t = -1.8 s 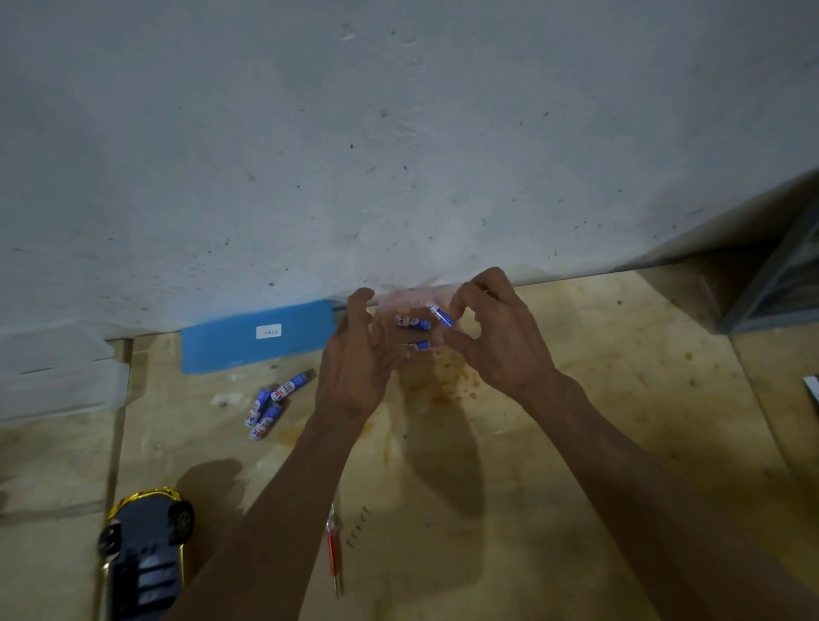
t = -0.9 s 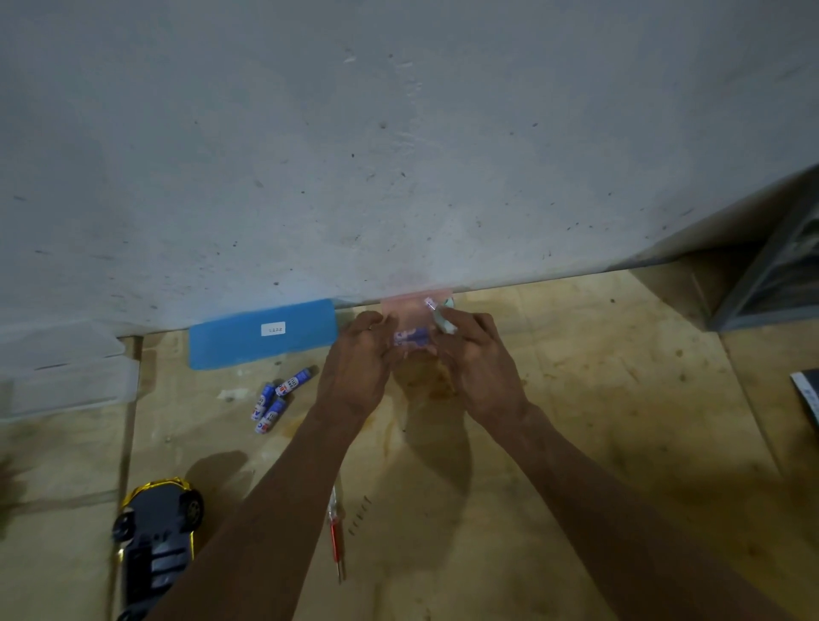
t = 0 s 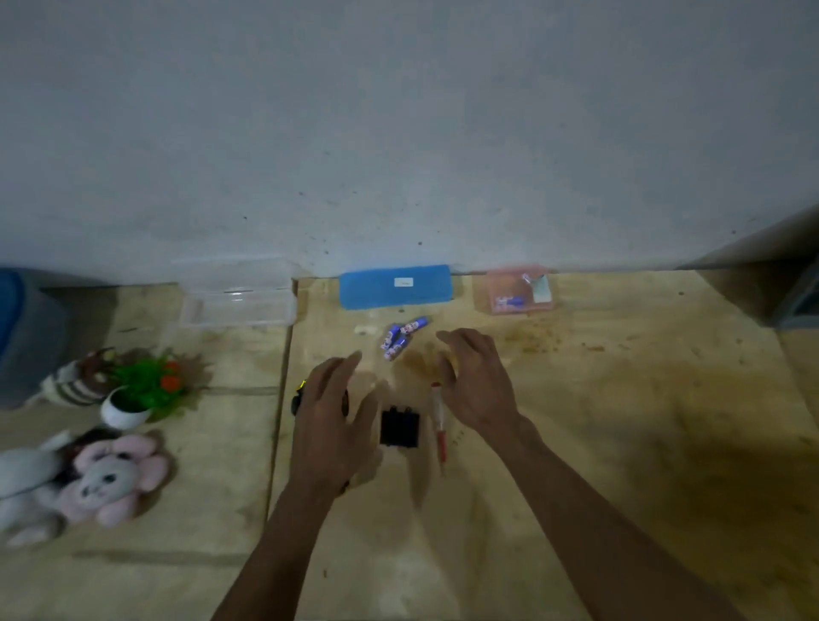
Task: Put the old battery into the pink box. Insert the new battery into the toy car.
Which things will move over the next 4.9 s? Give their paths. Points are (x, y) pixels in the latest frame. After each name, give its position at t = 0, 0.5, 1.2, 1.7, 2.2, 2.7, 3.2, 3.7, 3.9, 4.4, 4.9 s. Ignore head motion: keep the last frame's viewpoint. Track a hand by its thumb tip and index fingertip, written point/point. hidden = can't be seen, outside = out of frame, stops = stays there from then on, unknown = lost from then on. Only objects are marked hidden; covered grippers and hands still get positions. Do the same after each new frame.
yellow and black toy car: (307, 399) (319, 433) (321, 427) (325, 426) (293, 440) (240, 440) (237, 424) (240, 436) (241, 447) (227, 458) (222, 454)
blue and white battery: (395, 346) (395, 346) (382, 343) (378, 334) (366, 385) (253, 389) (247, 400) (227, 414) (224, 426) (203, 451) (197, 448)
blue and white battery: (390, 337) hidden hidden hidden (370, 423) (290, 465) (319, 416) (306, 426) (292, 437) (332, 442) (297, 436)
blue and white battery: (413, 325) (413, 325) hidden hidden (394, 450) (332, 480) hidden hidden hidden (369, 426) (346, 424)
left hand: (372, 394)/(355, 356) (347, 470)/(284, 405) (358, 474)/(293, 391) (363, 473)/(296, 388) (335, 508)/(265, 389) (280, 540)/(197, 365) (279, 551)/(197, 335) (275, 570)/(212, 348) (272, 575)/(209, 365) (257, 570)/(194, 380) (250, 568)/(191, 375)
right hand: (446, 363)/(443, 340) (367, 363)/(376, 328) (371, 346)/(392, 332) (368, 334)/(394, 332) (366, 370)/(350, 390) (256, 374)/(250, 399) (245, 398)/(264, 391) (234, 408)/(263, 399) (228, 422)/(244, 427) (320, 414)/(311, 414) (289, 407)/(272, 399)

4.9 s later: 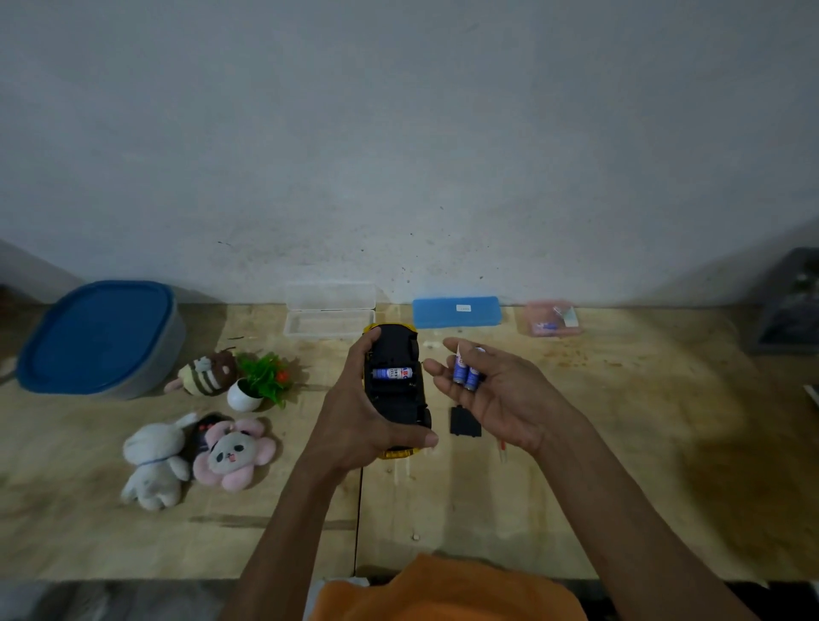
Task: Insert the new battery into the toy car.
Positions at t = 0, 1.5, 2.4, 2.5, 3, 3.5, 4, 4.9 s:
yellow and black toy car: (395, 388) (395, 394) (404, 378) (404, 379) (387, 374) (381, 375) (382, 378) (384, 382)
blue and white battery: (461, 366) (404, 390) (394, 361) (394, 363) (376, 356) (378, 357) (379, 360) (379, 364)
blue and white battery: (473, 374) hidden (456, 337) (452, 339) (414, 352) (412, 361) (407, 333) (380, 386)
left hand: (436, 446)/(387, 329) (441, 458)/(392, 326) (433, 442)/(399, 322) (434, 438)/(400, 321) (420, 429)/(378, 314) (416, 430)/(372, 317) (417, 430)/(375, 320) (413, 438)/(377, 327)
right hand: (458, 347)/(440, 345) (394, 390)/(374, 382) (398, 358)/(446, 354) (396, 355)/(443, 354) (389, 353)/(386, 340) (401, 369)/(402, 356) (397, 331)/(394, 325) (392, 381)/(398, 369)

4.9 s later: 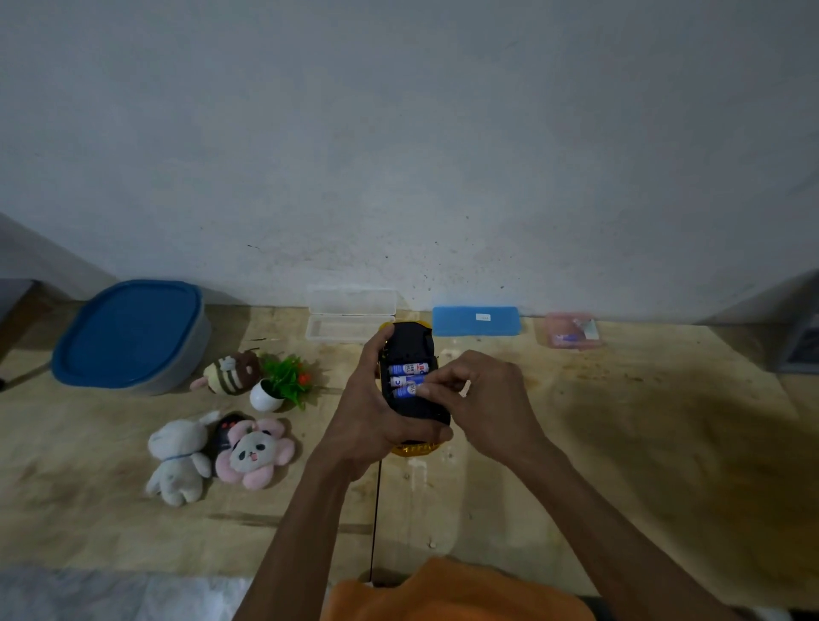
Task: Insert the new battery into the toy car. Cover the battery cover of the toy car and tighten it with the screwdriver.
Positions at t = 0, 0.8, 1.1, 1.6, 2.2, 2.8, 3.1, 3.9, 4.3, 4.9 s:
yellow and black toy car: (412, 387) (421, 392) (433, 399) (450, 410) (443, 429) (425, 406) (457, 372) stops
blue and white battery: (407, 380) (415, 387) (431, 396) (449, 407) (442, 426) (424, 402) (451, 368) hidden hidden hidden
blue and white battery: (408, 369) (419, 375) (425, 384) (448, 396) (440, 416) (424, 392) (441, 355) hidden hidden hidden
blue and white battery: (408, 391) (416, 400) (433, 408) (450, 418) (444, 437) (426, 413) (455, 378) hidden hidden hidden
black battery cover: (483, 431) (483, 431) (483, 431) (483, 431) (488, 425) (494, 381) (473, 342) (460, 357) (465, 358) (464, 364)
left hand: (441, 443)/(407, 332) (458, 453)/(416, 332) (462, 462)/(429, 344) (478, 465)/(445, 363) (478, 478)/(429, 389) (452, 458)/(419, 363) (474, 431)/(458, 322) (478, 437)/(460, 314) (486, 429)/(464, 314) (485, 431)/(463, 316)
right hand: (420, 386)/(426, 374) (422, 387)/(458, 366) (431, 371)/(468, 376) (499, 353)/(509, 346) (479, 428)/(490, 412) (504, 375)/(503, 376) (478, 329)/(481, 330) (463, 339)/(469, 338) (467, 344)/(472, 339) (463, 349)/(457, 339)

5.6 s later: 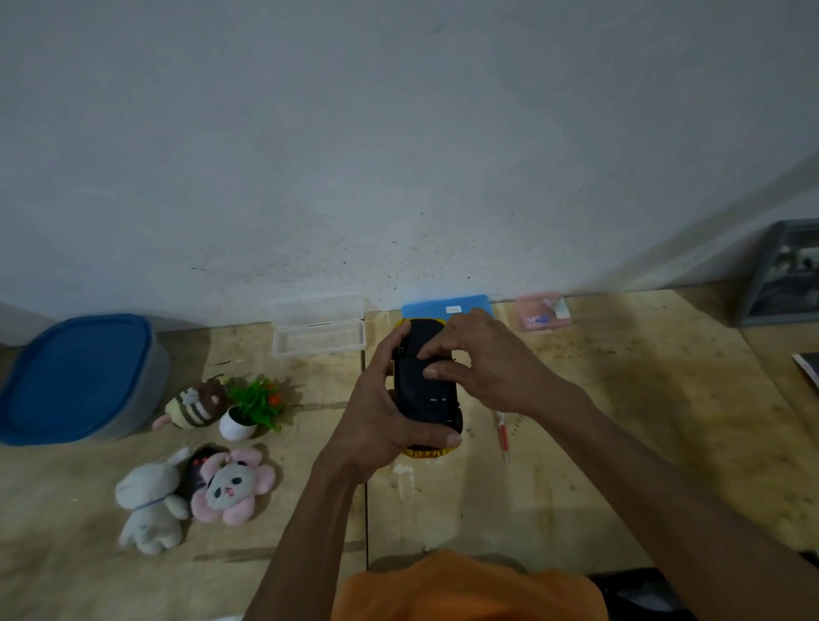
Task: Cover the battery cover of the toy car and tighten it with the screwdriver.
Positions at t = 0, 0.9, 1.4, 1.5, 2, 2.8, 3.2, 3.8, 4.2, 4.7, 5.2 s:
yellow and black toy car: (426, 387) (427, 387) (423, 384) (423, 385) (434, 413) (438, 374) stops
black battery cover: (426, 380) (426, 382) (426, 382) (427, 383) (438, 409) (443, 368) (434, 366) stops
red and clear screwdriver: (503, 437) (503, 437) (503, 437) (503, 437) (500, 407) (491, 297) (493, 289) (488, 291) (490, 296) (473, 303) (465, 309)
left hand: (456, 446)/(421, 329) (459, 433)/(419, 330) (419, 368)/(409, 324) (418, 372)/(408, 329) (432, 402)/(418, 364) (436, 361)/(420, 316) (432, 365)/(413, 311) (432, 361)/(414, 305) (436, 365)/(416, 310) (435, 366)/(417, 314) (441, 369)/(417, 312)
right hand: (425, 364)/(417, 349) (426, 362)/(427, 347) (430, 358)/(450, 353) (443, 348)/(455, 354) (501, 398)/(499, 397) (487, 297)/(505, 252) (490, 287)/(515, 240) (484, 289)/(512, 237) (485, 298)/(511, 247) (468, 295)/(476, 249) (460, 294)/(468, 247)

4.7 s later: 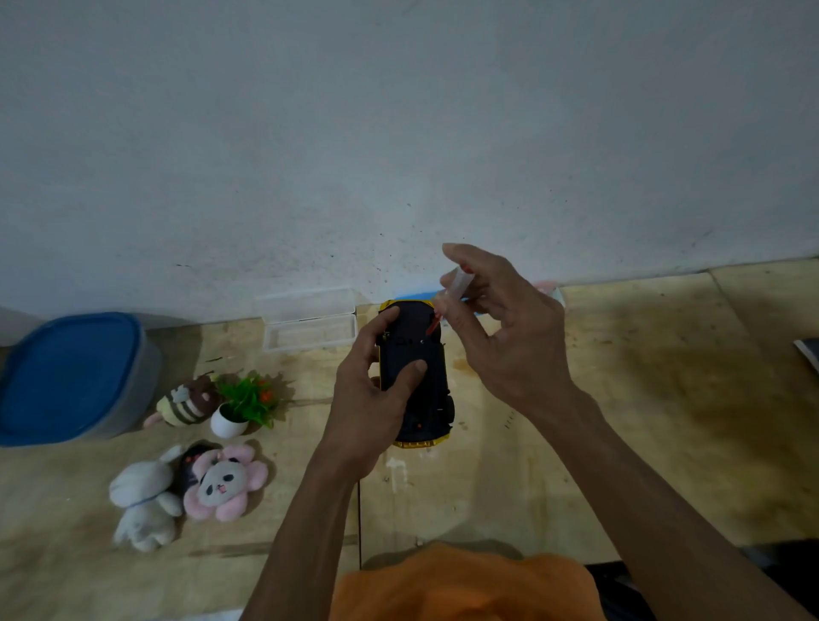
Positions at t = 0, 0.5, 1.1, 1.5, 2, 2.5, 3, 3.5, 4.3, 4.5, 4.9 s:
yellow and black toy car: (415, 373) (414, 371) (410, 366) (410, 358) (408, 368) (406, 368) (407, 366) (410, 369) (410, 365) (408, 350) (409, 328)
black battery cover: (417, 368) (416, 368) (411, 360) (412, 353) (409, 363) (409, 363) (408, 361) (412, 363) (411, 358) (409, 345) (410, 323)
red and clear screwdriver: (449, 301) (440, 307) (470, 304) (482, 332) (480, 326) (449, 291) (445, 293) (440, 299) (432, 289) (438, 270) (446, 241)
left hand: (418, 363)/(399, 311) (424, 367)/(399, 308) (416, 358)/(388, 302) (415, 347)/(392, 291) (408, 357)/(387, 307) (408, 358)/(388, 306) (407, 358)/(387, 306) (411, 359)/(392, 308) (410, 354)/(391, 302) (410, 342)/(386, 285) (412, 319)/(387, 254)
right hand: (447, 292)/(453, 243) (438, 291)/(446, 241) (443, 304)/(442, 273) (421, 336)/(442, 328) (460, 278)/(444, 288) (452, 274)/(461, 251) (448, 280)/(459, 255) (436, 291)/(446, 250) (429, 273)/(442, 229) (444, 249)/(454, 206) (446, 224)/(478, 172)

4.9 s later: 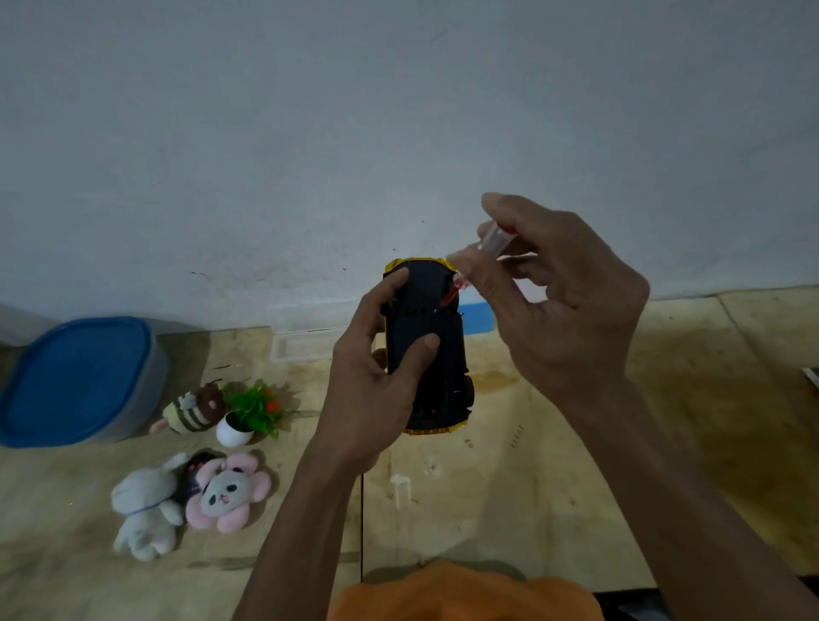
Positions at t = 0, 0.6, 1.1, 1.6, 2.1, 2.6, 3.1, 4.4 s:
yellow and black toy car: (426, 346) (423, 348) (423, 351) (423, 352) (422, 353) (423, 354) (420, 361) (413, 366)
black battery cover: (427, 341) (425, 344) (425, 347) (424, 348) (424, 349) (424, 349) (421, 356) (415, 360)
red and clear screwdriver: (473, 265) (495, 270) (496, 276) (497, 277) (492, 279) (491, 281) (460, 284) (484, 286)
left hand: (429, 337)/(407, 272) (426, 339)/(400, 273) (424, 342)/(400, 277) (426, 343)/(400, 277) (426, 342)/(400, 278) (428, 343)/(405, 280) (426, 351)/(404, 287) (417, 352)/(390, 290)
right hand: (471, 247)/(506, 199) (509, 246)/(544, 206) (512, 251)/(546, 213) (514, 255)/(548, 217) (511, 253)/(543, 220) (505, 258)/(537, 225) (479, 267)/(481, 221) (482, 252)/(512, 218)

